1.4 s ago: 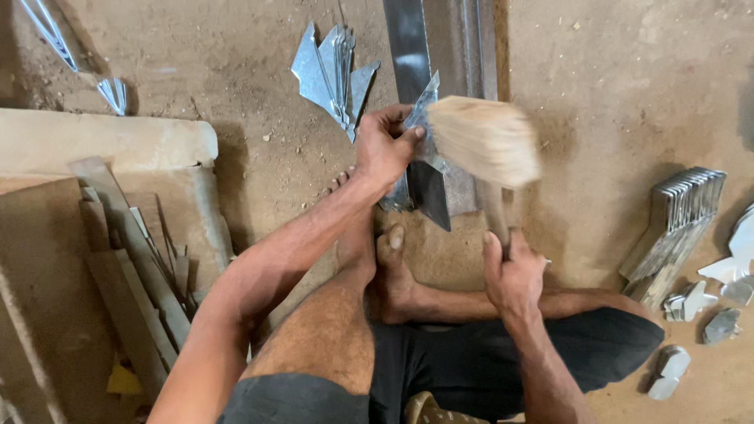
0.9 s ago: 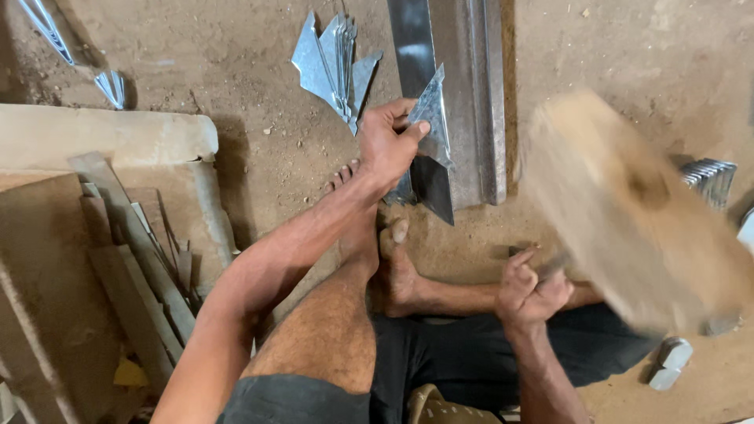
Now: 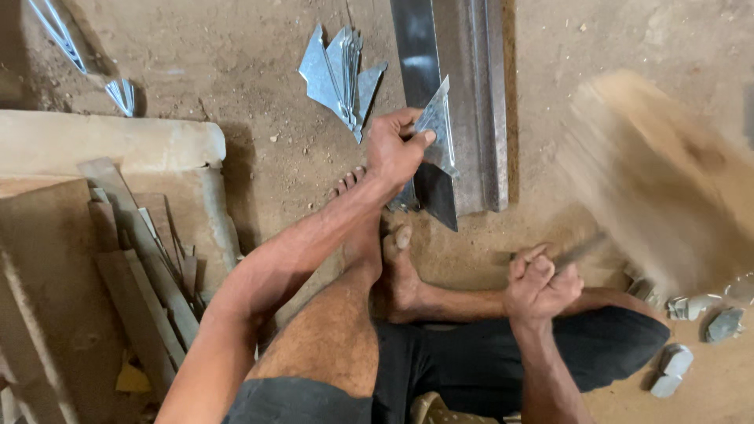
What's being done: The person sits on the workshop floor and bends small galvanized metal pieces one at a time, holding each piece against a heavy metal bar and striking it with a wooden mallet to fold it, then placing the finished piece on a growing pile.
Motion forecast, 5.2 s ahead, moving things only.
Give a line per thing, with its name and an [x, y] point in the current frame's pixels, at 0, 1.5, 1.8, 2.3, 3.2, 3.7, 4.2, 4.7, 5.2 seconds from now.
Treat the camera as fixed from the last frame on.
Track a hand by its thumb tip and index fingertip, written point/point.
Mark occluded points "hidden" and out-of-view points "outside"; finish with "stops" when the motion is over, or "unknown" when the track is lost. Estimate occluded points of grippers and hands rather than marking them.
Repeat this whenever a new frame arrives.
wooden mallet: [660, 183] [554, 131] [553, 186] [595, 163] [554, 132] [559, 161] [559, 163] [561, 162] [554, 160]
triangular galvanized metal piece: [437, 125] [432, 128] [435, 129] [436, 129] [410, 134] [406, 160] [412, 188] [395, 161] [387, 186]
left hand: [431, 135]/[432, 118] [430, 135]/[432, 118] [429, 134]/[430, 116] [430, 133]/[432, 116] [408, 140]/[410, 128] [410, 174]/[407, 147] [422, 194]/[420, 169] [411, 174]/[398, 144] [335, 91]/[300, 49]
right hand: [528, 239]/[521, 242] [529, 246]/[516, 263] [517, 254]/[513, 259] [516, 243]/[515, 254] [520, 230]/[518, 245] [523, 234]/[517, 255] [518, 234]/[513, 254] stops

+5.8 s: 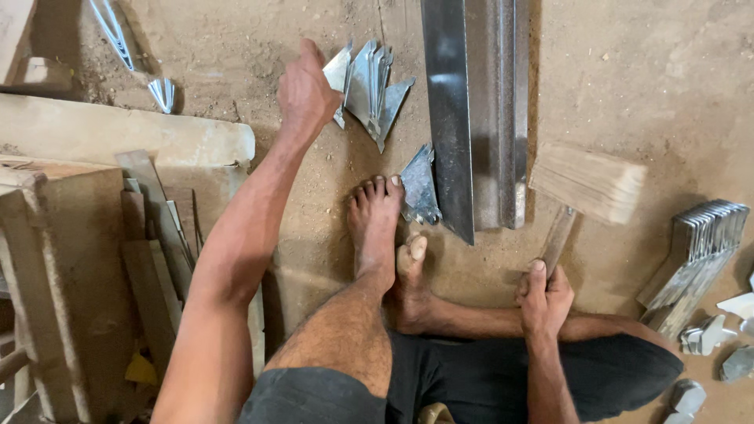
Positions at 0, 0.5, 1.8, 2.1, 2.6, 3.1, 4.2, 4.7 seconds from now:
wooden mallet: [587, 185] [545, 161] [643, 215] [671, 203] [565, 177] [554, 175] [623, 199] [577, 226]
triangular galvanized metal piece: [337, 78] [454, 137] [467, 138] [470, 137] [431, 203] stops
triangular galvanized metal piece: hidden [354, 83] [354, 83] [354, 83] [354, 83] [337, 80] [457, 143] [457, 142]
left hand: [331, 84]/[317, 57] [446, 148]/[449, 133] [452, 148]/[455, 134] [452, 148]/[455, 134] [399, 155]/[387, 124] [348, 96]/[324, 71] [450, 150]/[450, 132] [451, 148]/[452, 130]
right hand: [537, 260]/[528, 274] [520, 252]/[508, 260] [529, 261]/[520, 264] [538, 255]/[525, 265] [535, 260]/[521, 279] [527, 261]/[513, 279] [537, 271]/[524, 276] [541, 267]/[539, 270]

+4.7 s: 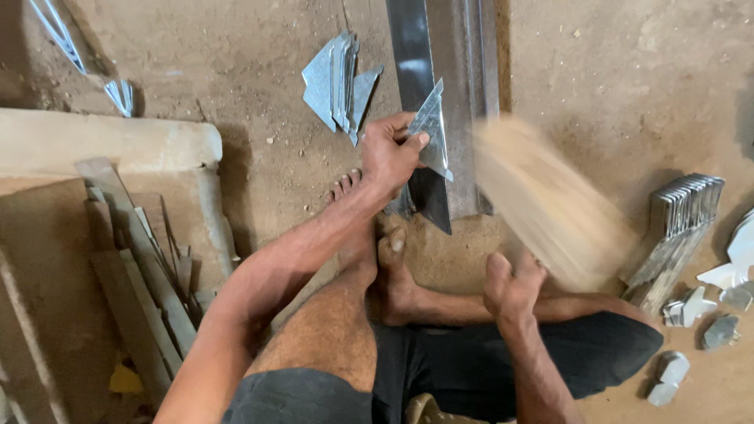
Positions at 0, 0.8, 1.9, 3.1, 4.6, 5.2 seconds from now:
wooden mallet: [554, 206] [584, 133] [530, 142] [579, 171] [558, 169] [556, 163]
triangular galvanized metal piece: [431, 128] [436, 130] [432, 131] [434, 129] [390, 187] [390, 187]
left hand: [427, 135]/[426, 116] [430, 140]/[430, 126] [425, 137]/[428, 126] [427, 137]/[430, 125] [385, 322]/[451, 277] [405, 126]/[400, 62]
right hand: [521, 250]/[520, 252] [524, 233]/[510, 254] [514, 246]/[499, 264] [509, 243]/[504, 245] [522, 236]/[516, 256] [526, 231]/[516, 255]

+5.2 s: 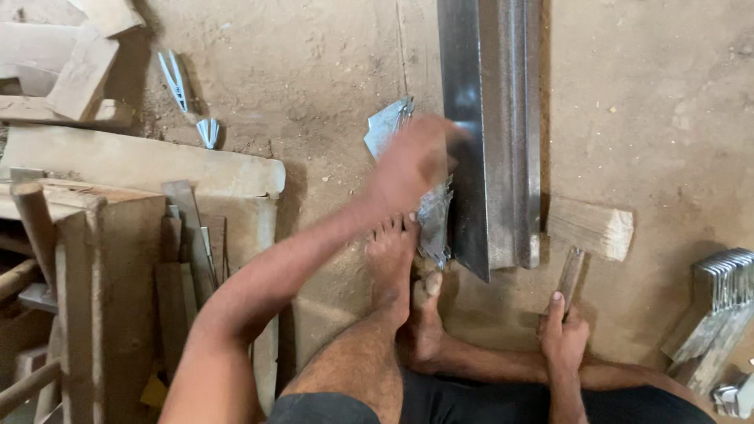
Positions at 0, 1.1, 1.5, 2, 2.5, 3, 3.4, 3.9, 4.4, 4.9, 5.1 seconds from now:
wooden mallet: [589, 228] [612, 234] [548, 204] [620, 275] [565, 210] [631, 273] [563, 197] [614, 210] [586, 227] [567, 212] [586, 204]
triangular galvanized metal piece: [383, 127] [410, 154] [476, 182] [481, 182] [489, 184] [491, 182] [494, 182] [487, 194] [454, 233] stops
triangular galvanized metal piece: hidden hidden [373, 136] [373, 136] [373, 136] [373, 136] [373, 136] [373, 136] [375, 132] [468, 188] [473, 188]
left hand: [452, 182]/[452, 128] [395, 156]/[391, 139] [460, 192]/[464, 181] [462, 190]/[464, 175] [464, 190]/[467, 176] [466, 189]/[468, 173] [465, 190]/[465, 174] [469, 204]/[470, 191] [369, 153]/[358, 113] [459, 193]/[462, 182] [467, 192]/[470, 179]
right hand: [558, 293]/[546, 316] [564, 303]/[548, 318] [532, 292]/[527, 307] [537, 305]/[536, 315] [545, 301]/[544, 307] [544, 303]/[543, 303] [551, 297]/[547, 304] [567, 296]/[554, 316] [553, 312]/[537, 330] [540, 300]/[528, 319] [560, 309]/[543, 330]

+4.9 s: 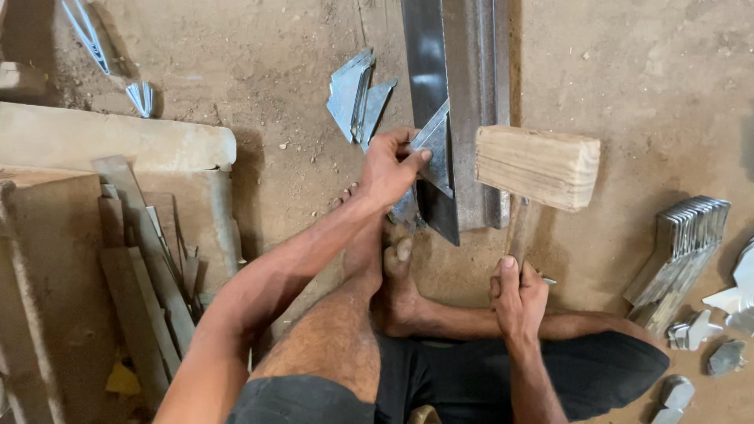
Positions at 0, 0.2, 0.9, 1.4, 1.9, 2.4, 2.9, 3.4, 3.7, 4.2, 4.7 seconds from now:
wooden mallet: [536, 168] [554, 159] [527, 199] [622, 204] [524, 155] [563, 191] [546, 182] [554, 186] [546, 187] [546, 188] [531, 168]
triangular galvanized metal piece: [435, 147] [442, 147] [447, 145] [449, 145] [449, 144] [405, 183] stops
triangular galvanized metal piece: [342, 97] [342, 97] [342, 97] [342, 97] [342, 97] [345, 91] [344, 87] [344, 97] [330, 91] [320, 83] [443, 143]
left hand: [426, 153]/[429, 141] [436, 152]/[439, 138] [438, 152]/[438, 135] [438, 153]/[437, 136] [438, 151]/[439, 137] [352, 118]/[336, 75] [342, 110]/[325, 81] [330, 104]/[326, 87] [324, 101]/[313, 73] [321, 90]/[300, 64] [435, 156]/[439, 140]
right hand: [509, 258]/[497, 277] [526, 267]/[511, 287] [512, 272]/[513, 279] [523, 267]/[522, 268] [514, 251]/[510, 266] [532, 274]/[516, 291] [521, 268]/[507, 287] [522, 271]/[509, 289] [518, 271]/[504, 289] [518, 273]/[504, 289] [510, 256]/[499, 276]

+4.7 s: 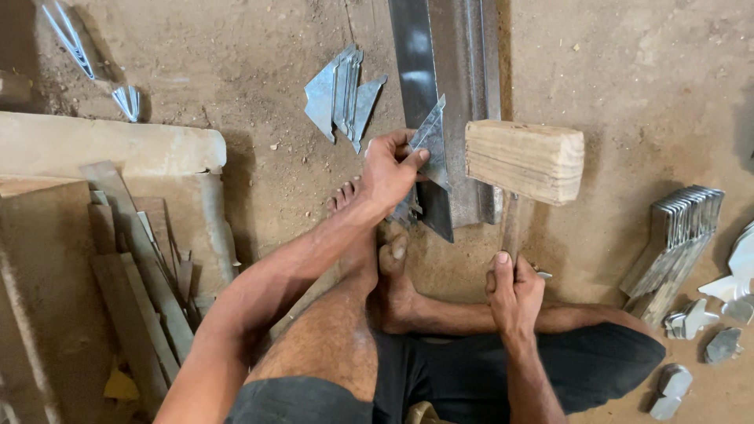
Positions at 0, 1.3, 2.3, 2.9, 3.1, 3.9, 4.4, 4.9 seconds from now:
wooden mallet: [523, 163] [575, 184] [555, 159] [553, 175] [542, 165] [625, 201] [512, 180] [639, 201]
triangular galvanized metal piece: [431, 141] [436, 142] [426, 161] [396, 201] stops
triangular galvanized metal piece: [320, 99] [320, 99] [320, 99] [332, 108] [409, 137] [434, 139] stops
left hand: [427, 153]/[430, 137] [429, 153]/[427, 134] [430, 167]/[429, 151] [338, 116]/[316, 85] [400, 145]/[401, 124] [428, 149]/[433, 129] stops
right hand: [504, 251]/[493, 272] [514, 265]/[508, 266] [522, 254]/[509, 273] [521, 265]/[505, 282] [512, 257]/[498, 276] [527, 267]/[513, 270] [507, 258]/[501, 276] [520, 254]/[512, 269]

